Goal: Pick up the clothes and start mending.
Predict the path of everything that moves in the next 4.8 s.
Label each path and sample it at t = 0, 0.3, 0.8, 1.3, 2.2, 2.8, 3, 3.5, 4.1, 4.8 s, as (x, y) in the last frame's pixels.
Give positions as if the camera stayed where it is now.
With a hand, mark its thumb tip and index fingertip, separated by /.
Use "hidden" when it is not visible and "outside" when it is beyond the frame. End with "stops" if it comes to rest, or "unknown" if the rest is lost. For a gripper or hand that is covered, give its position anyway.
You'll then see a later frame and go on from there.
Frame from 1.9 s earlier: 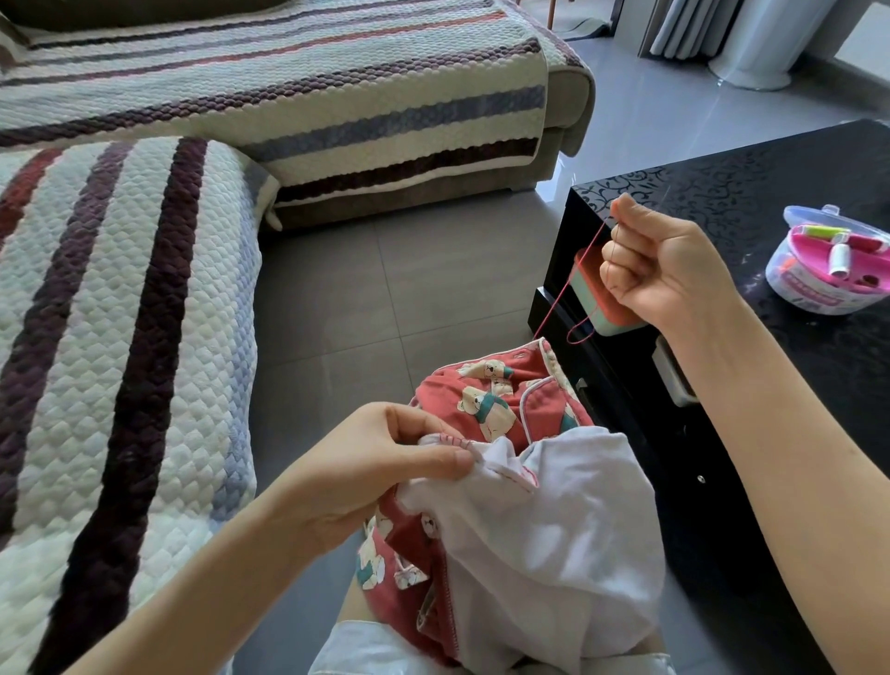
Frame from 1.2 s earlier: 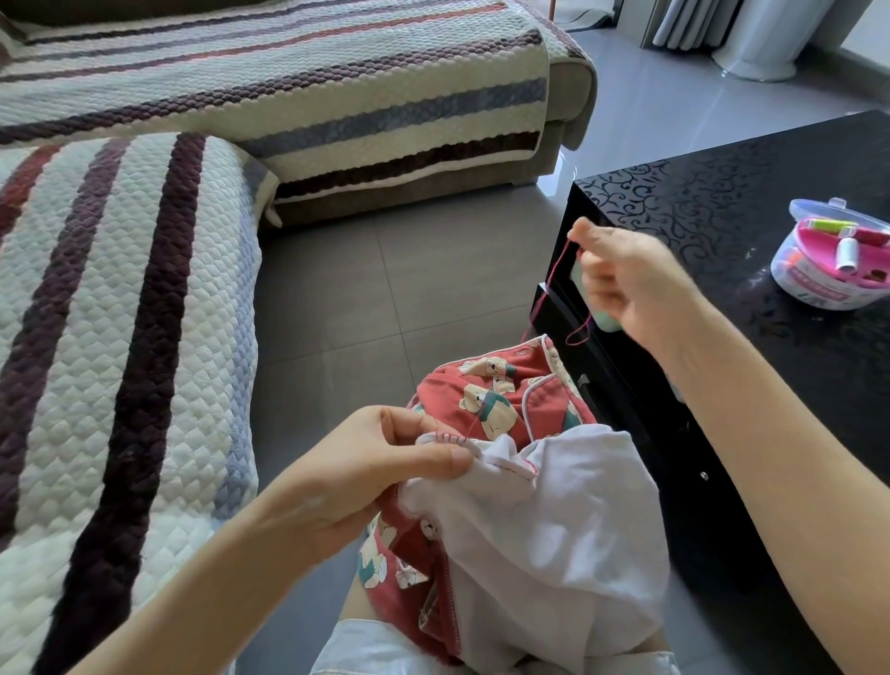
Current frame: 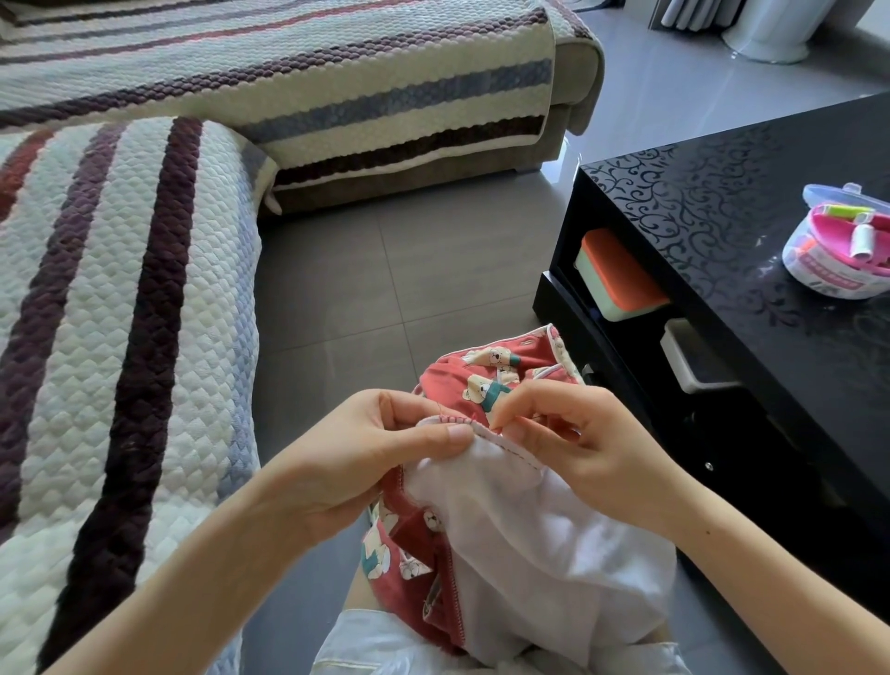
red bear-print garment with white lining: (515, 508) (515, 509) (517, 516) (522, 518) (525, 510) (522, 506) (527, 508) (534, 495) (535, 483) (535, 483)
sewing needle with red thread: (491, 429) (491, 428) (494, 429) (512, 433) (514, 413) (562, 406) (567, 352) (657, 261) (515, 275) (500, 214)
left hand: (484, 442)/(489, 445) (487, 453)/(490, 453) (505, 449)/(500, 455) (513, 448)/(522, 458) (522, 425)/(524, 427) (527, 408)/(524, 417) (504, 407)/(512, 422) (479, 359)/(476, 368) (477, 207)/(496, 228) (511, 108)/(508, 117)
right hand: (504, 418)/(488, 430) (496, 421)/(489, 433) (503, 423)/(498, 437) (522, 431)/(515, 436) (532, 409)/(514, 376) (582, 388)/(574, 391) (644, 323)/(620, 333) (683, 251)/(666, 268) (523, 282)/(507, 299) (511, 235)/(503, 244)

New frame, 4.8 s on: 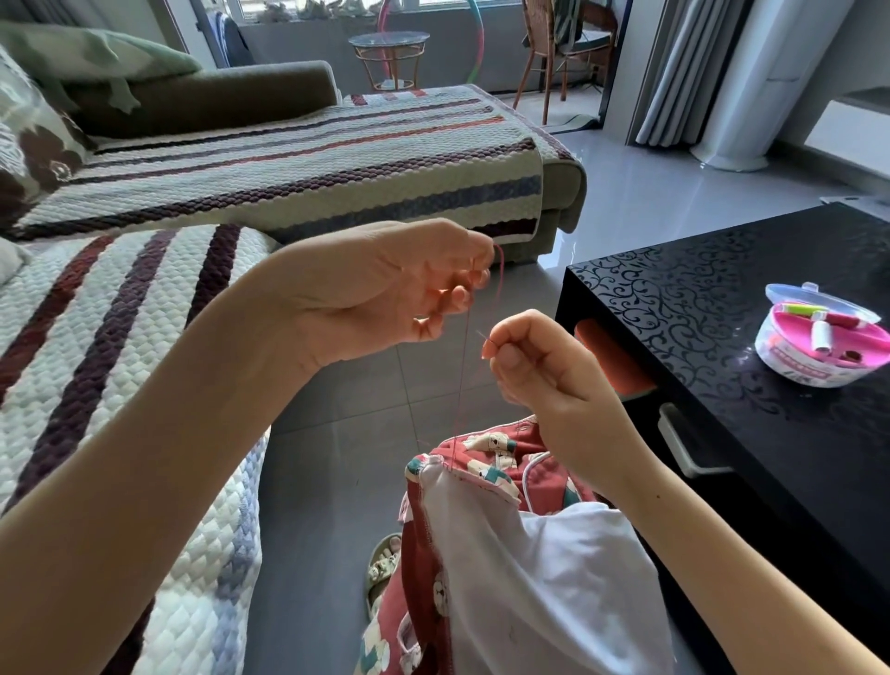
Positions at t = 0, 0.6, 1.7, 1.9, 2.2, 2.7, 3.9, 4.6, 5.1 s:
red bear-print garment with white lining: (517, 560) (517, 560) (499, 569) (498, 562) (499, 558) (489, 568) (482, 584) (476, 582) (477, 577)
sewing needle with red thread: (483, 338) (546, 323) (673, 424) (568, 397) (486, 494) (497, 486) (564, 295) (589, 281) (476, 447)
left hand: (485, 274)/(484, 278) (495, 343)/(496, 360) (433, 510)/(436, 515) (446, 529)/(446, 526) (459, 545)/(462, 533) (448, 539)/(460, 537) (468, 531)/(465, 528) (474, 552)/(438, 556) (466, 528)/(461, 520)
right hand: (494, 349)/(486, 358) (566, 316)/(541, 314) (648, 431)/(665, 426) (570, 407)/(562, 403) (485, 492)/(463, 498) (497, 497)/(507, 510) (560, 306)/(572, 316) (579, 289)/(596, 295) (482, 444)/(483, 454)

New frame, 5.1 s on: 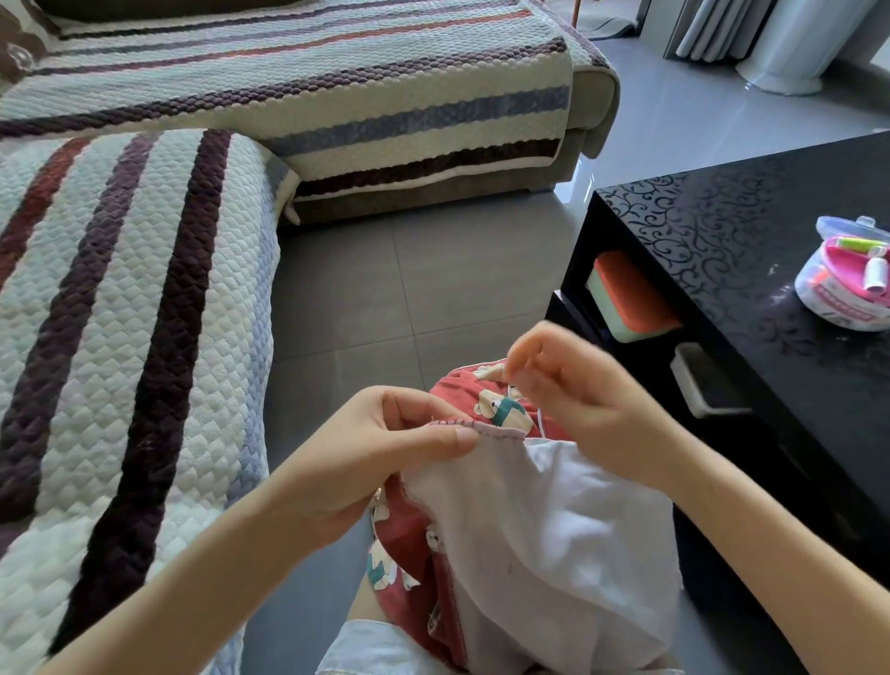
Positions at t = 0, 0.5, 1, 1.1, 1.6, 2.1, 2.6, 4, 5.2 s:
red bear-print garment with white lining: (521, 515) (525, 517) (525, 514) (525, 513) (529, 509) (534, 515) (537, 528) (554, 511) (522, 502)
sewing needle with red thread: (502, 374) (494, 435) (492, 437) (493, 440) (498, 441) (495, 421) (513, 421) (523, 292) (668, 291)
left hand: (493, 459)/(487, 450) (486, 452)/(493, 452) (497, 456)/(500, 468) (499, 460)/(500, 472) (503, 450)/(503, 458) (513, 422)/(499, 431) (511, 421)/(520, 427) (585, 239)/(577, 236) (466, 443)/(464, 428)
right hand: (510, 371)/(510, 382) (500, 428)/(493, 444) (498, 434)/(487, 446) (500, 432)/(486, 445) (502, 444)/(503, 447) (504, 428)/(484, 405) (527, 406)/(517, 418) (528, 304)/(521, 318) (652, 301)/(634, 309)

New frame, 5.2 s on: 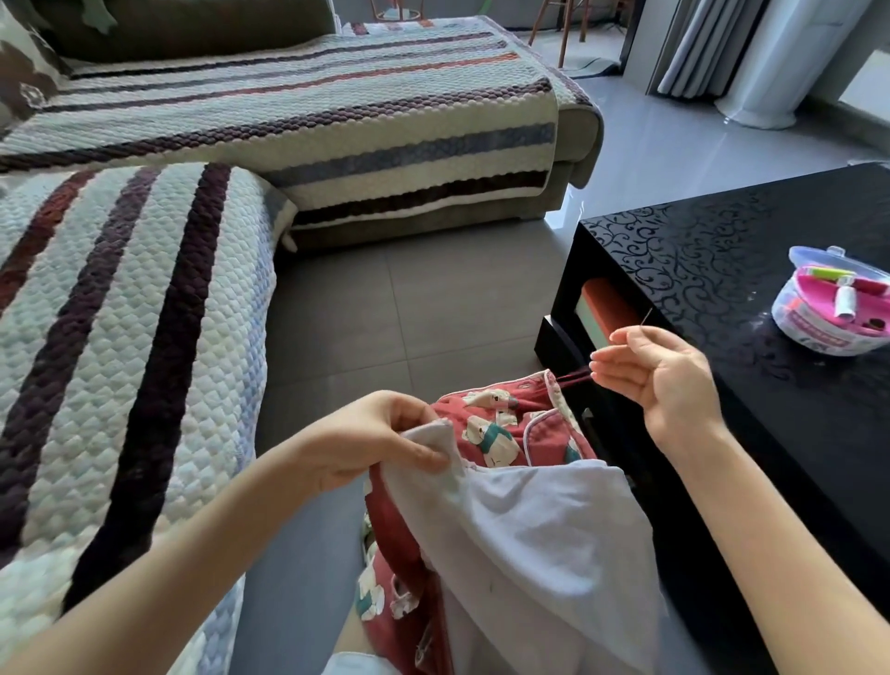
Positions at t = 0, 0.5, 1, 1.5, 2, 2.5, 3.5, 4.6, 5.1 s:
red bear-print garment with white lining: (506, 529) (499, 532) (500, 535) (497, 538) (502, 551) (502, 546) (502, 556) (497, 544) (498, 544)
sewing needle with red thread: (644, 320) (630, 335) (471, 459) (531, 413) (532, 489) (600, 420) (574, 284) (464, 474) (476, 466)
left hand: (450, 470)/(448, 455) (413, 512)/(420, 487) (425, 518)/(445, 488) (446, 510)/(441, 499) (458, 576)/(459, 562) (466, 536)/(469, 518) (485, 577)/(471, 556) (470, 512)/(441, 501) (456, 489)/(459, 499)
right hand: (629, 330)/(613, 337) (637, 342)/(626, 340) (468, 464)/(469, 473) (525, 414)/(519, 419) (517, 511)/(521, 513) (582, 476)/(570, 468) (575, 283)/(598, 291) (457, 478)/(471, 489) (477, 458)/(481, 475)

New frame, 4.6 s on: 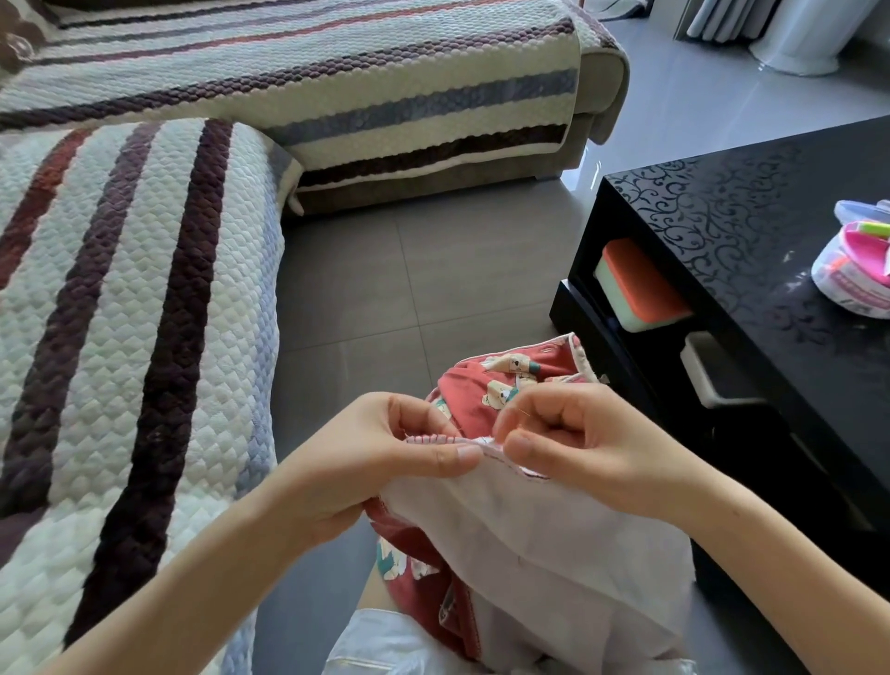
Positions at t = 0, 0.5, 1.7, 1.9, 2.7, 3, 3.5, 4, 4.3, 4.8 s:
sewing needle with red thread: (495, 440) (507, 432) (502, 446) (499, 444) (511, 424) (535, 431) (659, 285) (513, 318) (505, 320) (629, 241)
left hand: (503, 479)/(472, 467) (486, 455)/(490, 465) (506, 461)/(501, 474) (504, 456)/(500, 472) (526, 422)/(517, 450) (516, 440)/(518, 447) (496, 379)/(478, 378) (523, 233)/(523, 247) (554, 227)/(551, 238) (513, 335)/(508, 346)
right hand: (489, 444)/(502, 455) (509, 423)/(511, 440) (510, 444)/(515, 469) (507, 451)/(510, 470) (510, 426)/(507, 422) (545, 416)/(533, 430) (665, 309)/(637, 321) (526, 333)/(517, 346) (506, 316)/(492, 329) (651, 260)/(617, 237)

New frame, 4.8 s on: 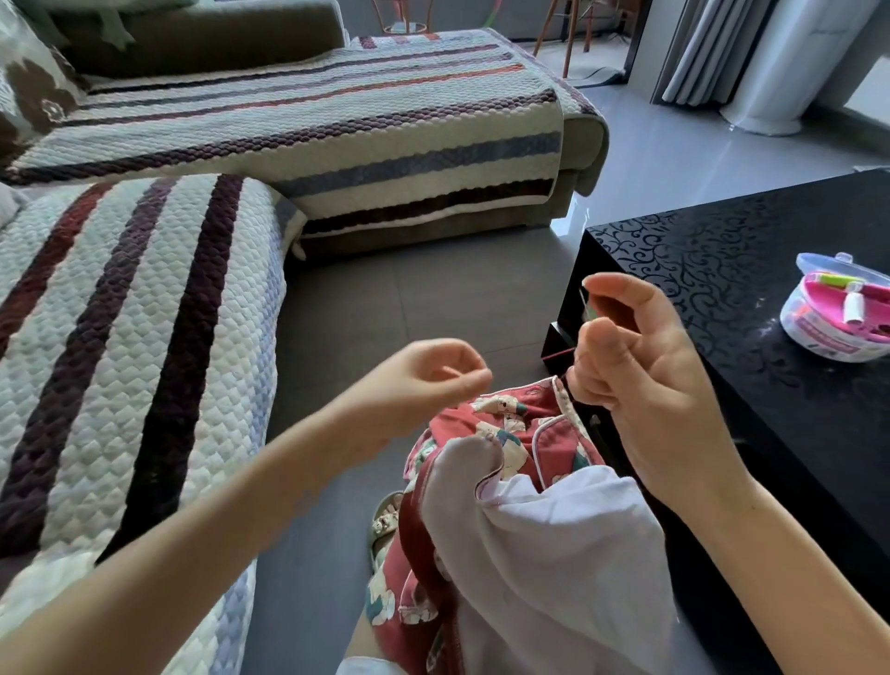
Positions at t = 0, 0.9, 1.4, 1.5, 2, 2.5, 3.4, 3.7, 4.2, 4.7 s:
red bear-print garment with white lining: (517, 536) (516, 537) (512, 537) (513, 533) (508, 541) (507, 548) stops
sewing needle with red thread: (585, 302) (643, 344) (560, 350) (517, 401) (506, 487) (548, 390) (546, 328) (472, 442) (482, 468) (479, 467)
left hand: (495, 379)/(491, 390) (479, 475)/(470, 471) (465, 520)/(458, 509) (466, 521)/(459, 509) (466, 555)/(454, 526) (454, 538)/(452, 536) (470, 513)/(460, 505) (456, 475)/(465, 484) (462, 481)/(463, 495) (467, 482)/(475, 492)
right hand: (602, 320)/(578, 297) (637, 347)/(630, 346) (562, 358)/(550, 357) (524, 408)/(496, 405) (496, 492)/(500, 498) (542, 395)/(546, 403) (532, 331)/(540, 327) (483, 437)/(480, 453) (492, 465)/(489, 484) (488, 470)/(483, 484)

